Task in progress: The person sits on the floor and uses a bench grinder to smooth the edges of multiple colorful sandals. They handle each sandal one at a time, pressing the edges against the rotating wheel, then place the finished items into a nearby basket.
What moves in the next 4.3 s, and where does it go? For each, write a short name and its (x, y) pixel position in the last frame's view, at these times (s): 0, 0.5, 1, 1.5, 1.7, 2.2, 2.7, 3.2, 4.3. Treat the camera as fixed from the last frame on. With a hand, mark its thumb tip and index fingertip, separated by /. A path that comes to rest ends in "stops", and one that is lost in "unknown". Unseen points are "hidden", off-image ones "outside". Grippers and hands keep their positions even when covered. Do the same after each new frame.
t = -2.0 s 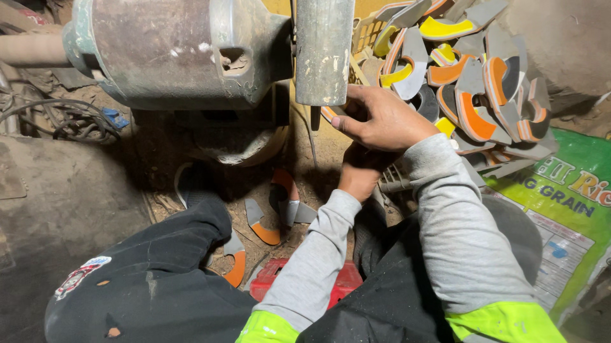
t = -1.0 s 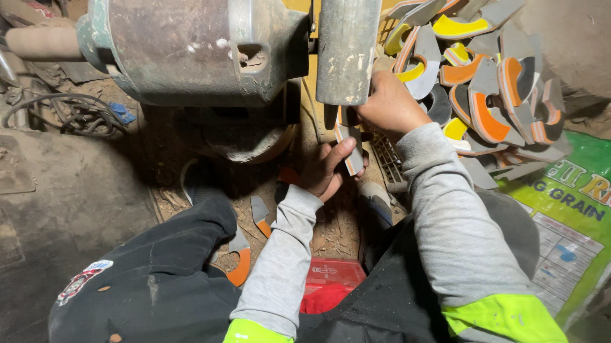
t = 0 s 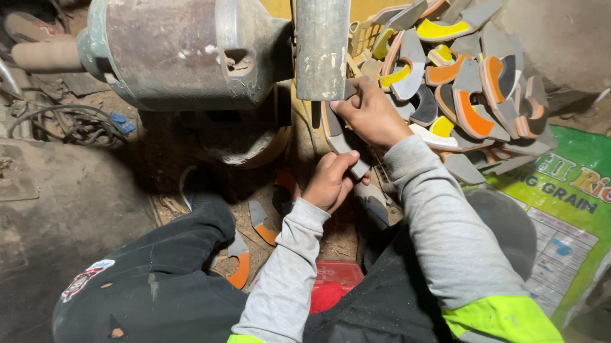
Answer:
curved grey and orange layered sandal piece: (336, 133) (335, 121) (339, 131) (361, 133) (356, 131) (338, 126) (336, 125) (361, 139) (341, 133)
left hand: (354, 153)/(364, 164) (347, 130)/(349, 134) (375, 156)/(371, 178) (368, 171)/(359, 169) (371, 168)/(365, 174) (363, 149)/(364, 159) (361, 150)/(361, 156) (406, 164)/(408, 158) (372, 150)/(385, 159)
right hand: (335, 105)/(345, 87) (338, 85)/(352, 68) (335, 109)/(343, 83) (371, 117)/(357, 98) (364, 110)/(356, 91) (333, 90)/(343, 72) (336, 91)/(339, 69) (367, 132)/(350, 108) (338, 102)/(346, 85)

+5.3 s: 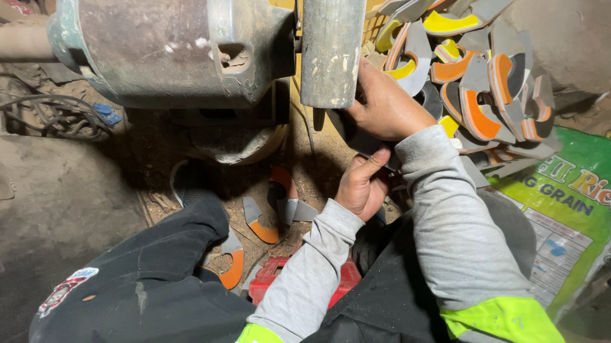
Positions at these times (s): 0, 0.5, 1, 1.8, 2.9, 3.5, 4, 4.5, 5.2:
curved grey and orange layered sandal piece: (351, 135) (349, 137) (343, 133) (356, 135) (353, 137) (364, 144) (366, 145) (364, 150) (366, 164)
left hand: (383, 150)/(397, 139) (367, 148)/(379, 150) (354, 140)/(365, 146) (393, 153)/(404, 152) (365, 179)/(351, 153) (381, 171)/(383, 182) (384, 153)/(389, 161) (380, 160)/(386, 168) (365, 205)/(358, 206)
right hand: (337, 94)/(336, 62) (333, 91)/(340, 51) (328, 83)/(347, 60) (339, 104)/(337, 68) (385, 133)/(382, 115) (346, 118)/(342, 113) (340, 95)/(339, 79) (336, 103)/(338, 83) (375, 148)/(372, 123)

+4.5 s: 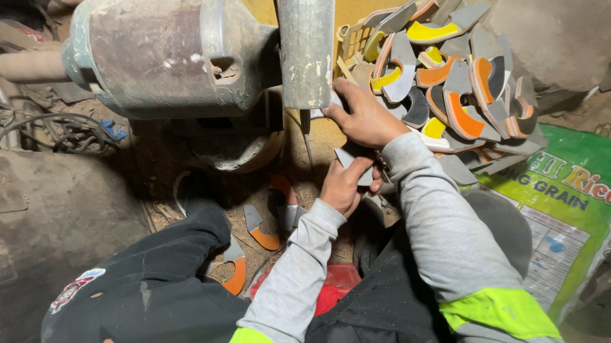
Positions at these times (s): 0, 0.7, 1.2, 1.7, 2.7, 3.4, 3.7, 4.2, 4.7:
curved grey and orange layered sandal piece: (353, 151) (355, 163) (327, 145) (318, 140) (315, 132) (313, 132) (311, 134) (301, 141) (296, 148)
left hand: (369, 160)/(375, 167) (357, 203)/(351, 204) (318, 175)/(299, 187) (313, 169)/(306, 157) (305, 160)/(300, 149) (304, 158)/(300, 147) (297, 161)/(293, 152) (286, 163)/(283, 160) (270, 170)/(271, 171)
right hand: (325, 108)/(326, 90) (362, 147)/(358, 124) (338, 142)/(348, 106) (331, 136)/(343, 95) (325, 122)/(340, 80) (322, 121)/(336, 79) (320, 123)/(335, 83) (313, 129)/(330, 95) (306, 144)/(320, 118)

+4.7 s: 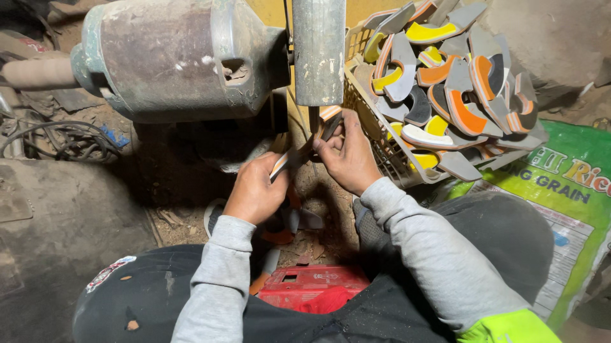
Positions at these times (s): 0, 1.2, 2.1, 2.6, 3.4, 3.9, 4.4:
curved grey and orange layered sandal piece: (305, 148) (325, 129) (310, 140) (304, 146) (301, 153) (324, 139) (324, 129)
left hand: (281, 170)/(281, 171) (318, 162)/(313, 149) (286, 169)/(286, 167) (283, 169)/(284, 168) (283, 173)/(281, 169) (306, 187)/(308, 163) (318, 163)/(312, 149)
right hand: (316, 143)/(328, 117) (334, 115)/(345, 72) (324, 125)/(336, 94) (317, 138)/(332, 115) (314, 148)/(328, 131) (340, 139)/(349, 104) (337, 114)/(345, 74)

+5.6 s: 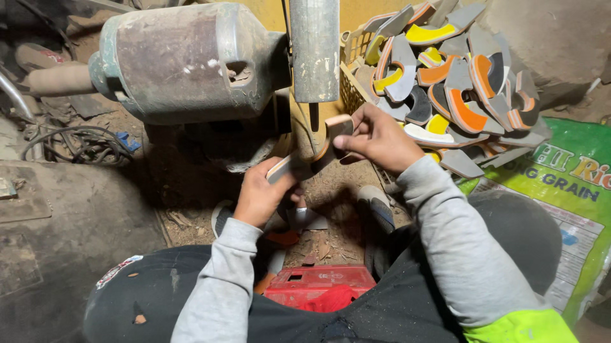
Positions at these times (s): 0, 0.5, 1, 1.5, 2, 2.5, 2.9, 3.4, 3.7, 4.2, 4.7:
curved grey and orange layered sandal piece: (313, 160) (317, 142) (316, 135) (305, 149) (305, 143) (315, 134) (301, 148) (297, 145) (304, 145) (317, 143) (316, 139)
left hand: (297, 173)/(299, 170) (293, 146)/(296, 134) (293, 138)/(292, 124) (275, 147)/(277, 138) (280, 152)/(276, 140) (291, 141)/(293, 130) (274, 146)/(273, 140) (282, 163)/(277, 149) (283, 158)/(278, 146) (293, 144)/(301, 136) (295, 138)/(303, 132)
right hand: (340, 140)/(349, 130) (344, 106)/(350, 113) (345, 102)/(350, 105) (330, 128)/(329, 125) (339, 136)/(339, 128) (342, 101)/(347, 87) (330, 125)/(330, 117) (336, 145)/(328, 129) (342, 137)/(340, 127) (343, 99)/(346, 104) (345, 94)/(348, 98)

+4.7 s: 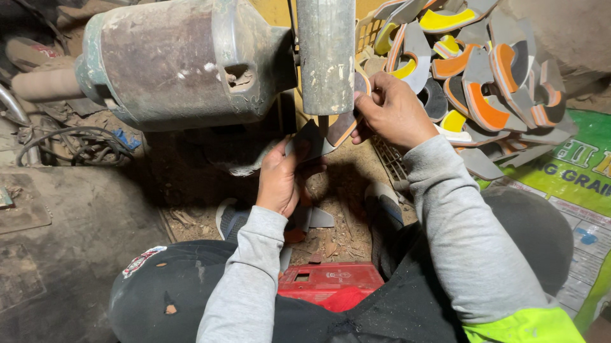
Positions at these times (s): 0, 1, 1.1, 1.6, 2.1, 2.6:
curved grey and orange layered sandal piece: (325, 143) (316, 148) (314, 149) (302, 166) (323, 148) (314, 149)
left hand: (302, 142)/(310, 135) (288, 147)/(292, 141) (283, 147)/(289, 142) (268, 153)/(267, 150) (292, 150)/(297, 143) (281, 147)/(288, 142)
right hand: (356, 94)/(359, 98) (344, 109)/(346, 111) (341, 114)/(342, 114) (334, 164)/(335, 159) (358, 109)/(361, 111) (342, 111)/(347, 111)

